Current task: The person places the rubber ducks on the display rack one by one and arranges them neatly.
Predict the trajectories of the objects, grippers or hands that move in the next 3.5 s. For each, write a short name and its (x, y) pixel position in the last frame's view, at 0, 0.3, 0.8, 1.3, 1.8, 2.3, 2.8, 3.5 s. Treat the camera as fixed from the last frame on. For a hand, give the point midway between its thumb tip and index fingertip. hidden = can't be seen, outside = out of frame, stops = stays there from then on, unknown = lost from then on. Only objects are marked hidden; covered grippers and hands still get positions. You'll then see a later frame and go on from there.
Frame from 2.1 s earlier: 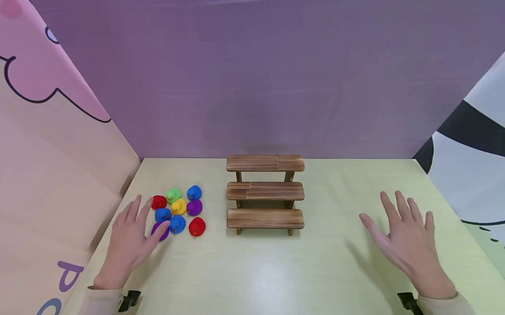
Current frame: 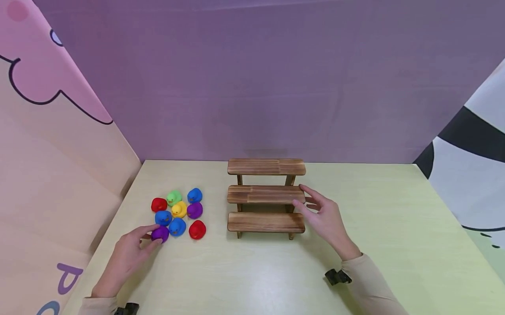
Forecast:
purple rubber duck: (160, 234) (158, 233) (160, 225) (171, 212) (183, 203) (197, 192) (215, 181) (251, 167)
left hand: (173, 232) (172, 231) (173, 223) (183, 212) (195, 203) (208, 192) (227, 182) (262, 167)

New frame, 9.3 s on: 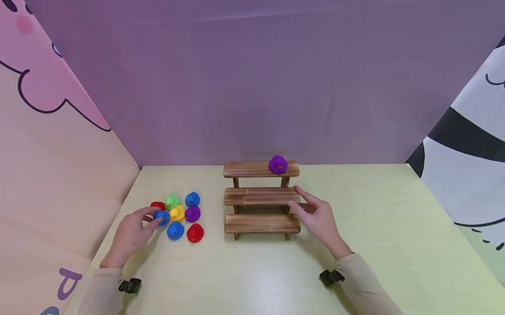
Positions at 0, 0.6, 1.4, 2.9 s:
blue rubber duck: (162, 218) (167, 207) (177, 189) (240, 162)
left hand: (174, 213) (179, 202) (188, 185) (249, 158)

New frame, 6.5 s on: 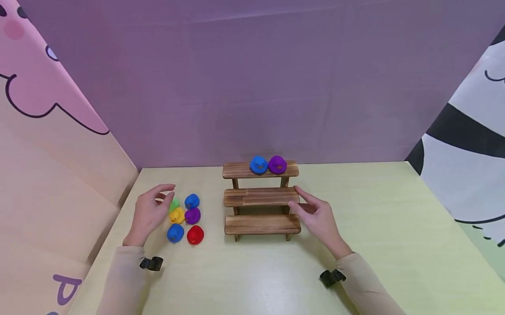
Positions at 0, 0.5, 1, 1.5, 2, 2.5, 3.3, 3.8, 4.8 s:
red rubber duck: hidden (158, 211) (158, 211) (157, 212) (157, 212) (154, 212) (155, 202) (164, 197) (194, 181)
left hand: (187, 188) (171, 196) (169, 201) (171, 207) (171, 208) (168, 207) (167, 197) (174, 191) (203, 178)

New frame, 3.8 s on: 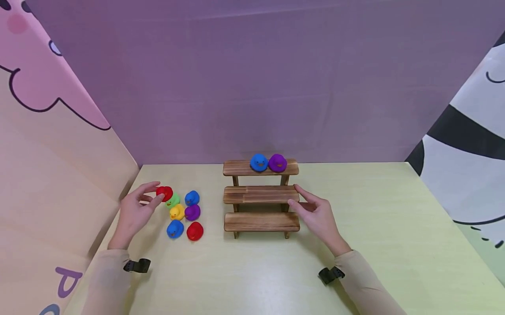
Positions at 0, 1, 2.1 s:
red rubber duck: (164, 193) (194, 178) (230, 164)
left hand: (175, 188) (203, 175) (239, 160)

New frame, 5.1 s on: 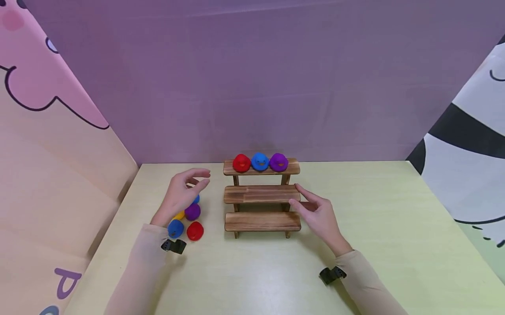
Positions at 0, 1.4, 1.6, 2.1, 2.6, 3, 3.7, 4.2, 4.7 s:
blue rubber duck: (176, 228) (176, 228) (176, 228) (175, 230) (175, 229) (176, 229) (176, 225) (179, 218) (190, 212)
left hand: (221, 175) (190, 218) (189, 222) (188, 227) (187, 227) (187, 226) (187, 220) (190, 214) (200, 209)

